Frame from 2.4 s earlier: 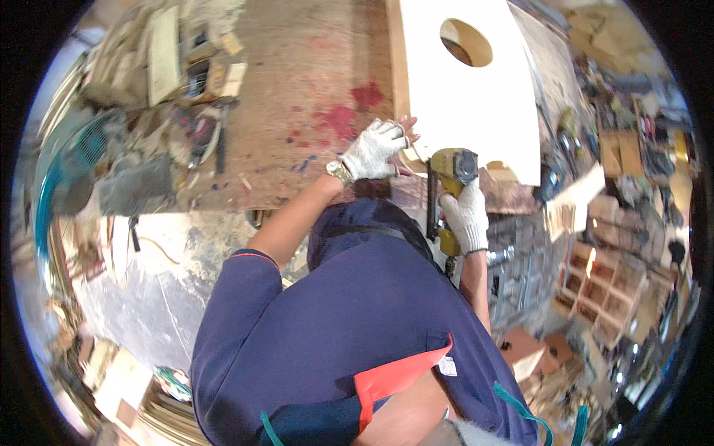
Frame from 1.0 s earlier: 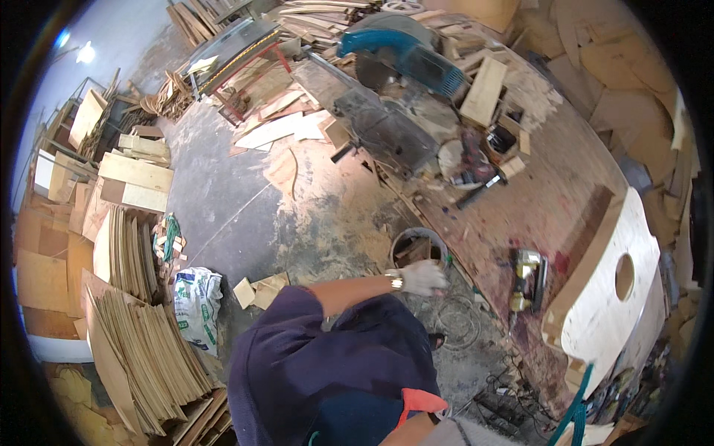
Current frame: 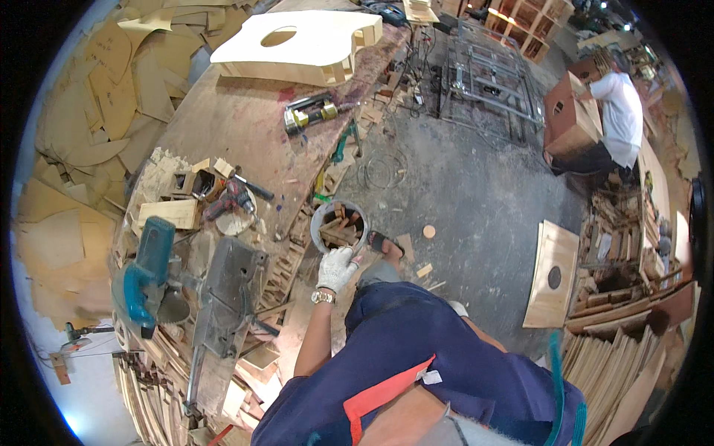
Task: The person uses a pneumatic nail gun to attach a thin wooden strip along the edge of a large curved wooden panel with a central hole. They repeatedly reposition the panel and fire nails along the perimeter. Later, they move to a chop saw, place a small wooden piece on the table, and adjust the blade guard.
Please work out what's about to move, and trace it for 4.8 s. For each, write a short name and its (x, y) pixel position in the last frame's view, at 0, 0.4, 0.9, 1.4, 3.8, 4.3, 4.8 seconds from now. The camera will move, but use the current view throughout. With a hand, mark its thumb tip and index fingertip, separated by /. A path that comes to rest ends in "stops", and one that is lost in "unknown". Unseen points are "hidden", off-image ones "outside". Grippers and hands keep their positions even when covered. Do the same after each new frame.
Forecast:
left hand: (360, 261)/(352, 256) (360, 341)/(354, 332) (335, 380)/(329, 377) (277, 404)/(276, 399) (328, 445)/(321, 443) outside outside
right hand: (440, 308)/(444, 306) (445, 354)/(448, 352) (414, 334)/(417, 330) (355, 314)/(360, 315) (197, 356)/(193, 348) (186, 369)/(187, 363) outside

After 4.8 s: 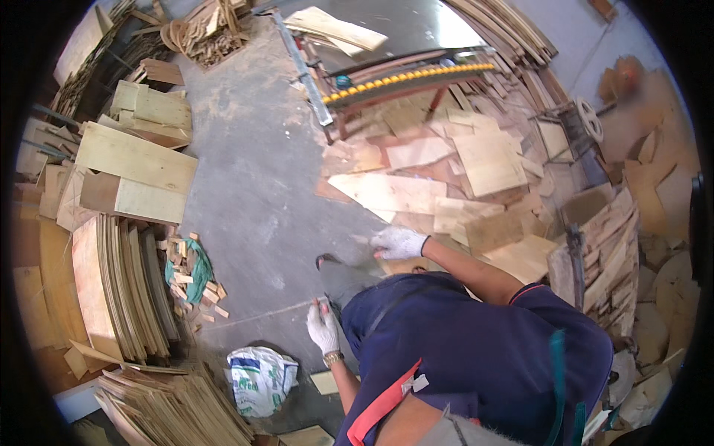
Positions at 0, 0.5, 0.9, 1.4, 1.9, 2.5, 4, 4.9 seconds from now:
bundle of long plywood offcuts: (335, 30) (335, 30) (335, 30) (342, 45) (329, 63) (313, 67) (341, 432) outside
short rectangular wooden board: hidden hidden hidden hidden hidden hidden (470, 362) (553, 370)
left hand: (327, 307)/(318, 302) (235, 245)/(222, 239) (212, 147)/(230, 149) (288, 65)/(306, 80) (315, 69)/(329, 76) (312, 68)/(322, 78) (466, 329)/(461, 326) (544, 349)/(543, 347)
right hand: (380, 256)/(380, 249) (301, 183)/(309, 171) (336, 72)/(347, 69) (347, 35)/(364, 45) (331, 49)/(356, 57) (312, 58)/(329, 77) (331, 418)/(332, 433) outside

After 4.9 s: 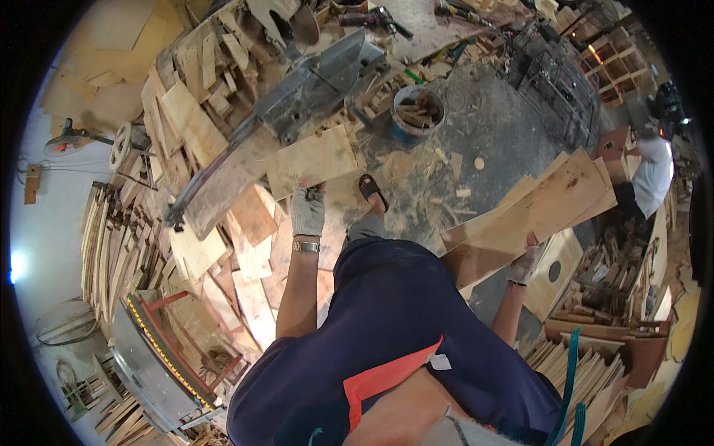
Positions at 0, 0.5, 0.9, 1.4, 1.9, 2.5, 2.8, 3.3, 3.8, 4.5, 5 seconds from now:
bundle of long plywood offcuts: (530, 217) (514, 94) (452, 36) (367, 4) (304, 19) (304, 19) (304, 19) (304, 19) (304, 19) hidden hidden
short rectangular wooden board: (312, 161) (316, 91) (316, 91) (316, 91) (316, 91) (316, 91) (316, 91) (316, 91) (316, 91) (306, 99) (307, 97)
small wooden blocks: hidden hidden (364, 1) hidden hidden (338, 1) (335, 0) (414, 12) stops
teal chop saw head with blade guard: (284, 13) (284, 13) (284, 13) (284, 13) (284, 13) (284, 13) (284, 13) (284, 13) (284, 13) (330, 22) (339, 37)
left hand: (299, 178)/(302, 171) (323, 133)/(332, 132) (317, 164)/(319, 169) (369, 203)/(368, 206) (392, 222)/(390, 231) (407, 233)/(406, 243) (412, 227)/(410, 240) (383, 184)/(372, 193) (308, 128)/(284, 112) (309, 122)/(290, 116) (315, 115)/(296, 111)
right hand: (528, 234)/(537, 223) (511, 106)/(525, 100) (458, 34)/(465, 36) outside (309, 1)/(313, 7) (344, 1)/outside (342, 6)/(342, 3) (422, 29)/(425, 20) outside (347, 16)/(343, 8) (377, 60)/(382, 42)

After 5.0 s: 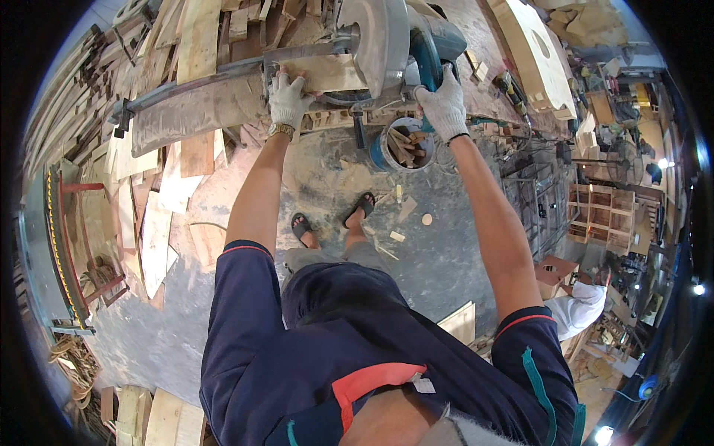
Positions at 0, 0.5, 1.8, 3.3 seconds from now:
teal chop saw head with blade guard: (402, 42) (399, 50) (394, 60) (415, 16)
right hand: (417, 89)/(434, 75) (414, 99)/(431, 85) (399, 115)/(415, 99) (445, 15)/(453, 25)

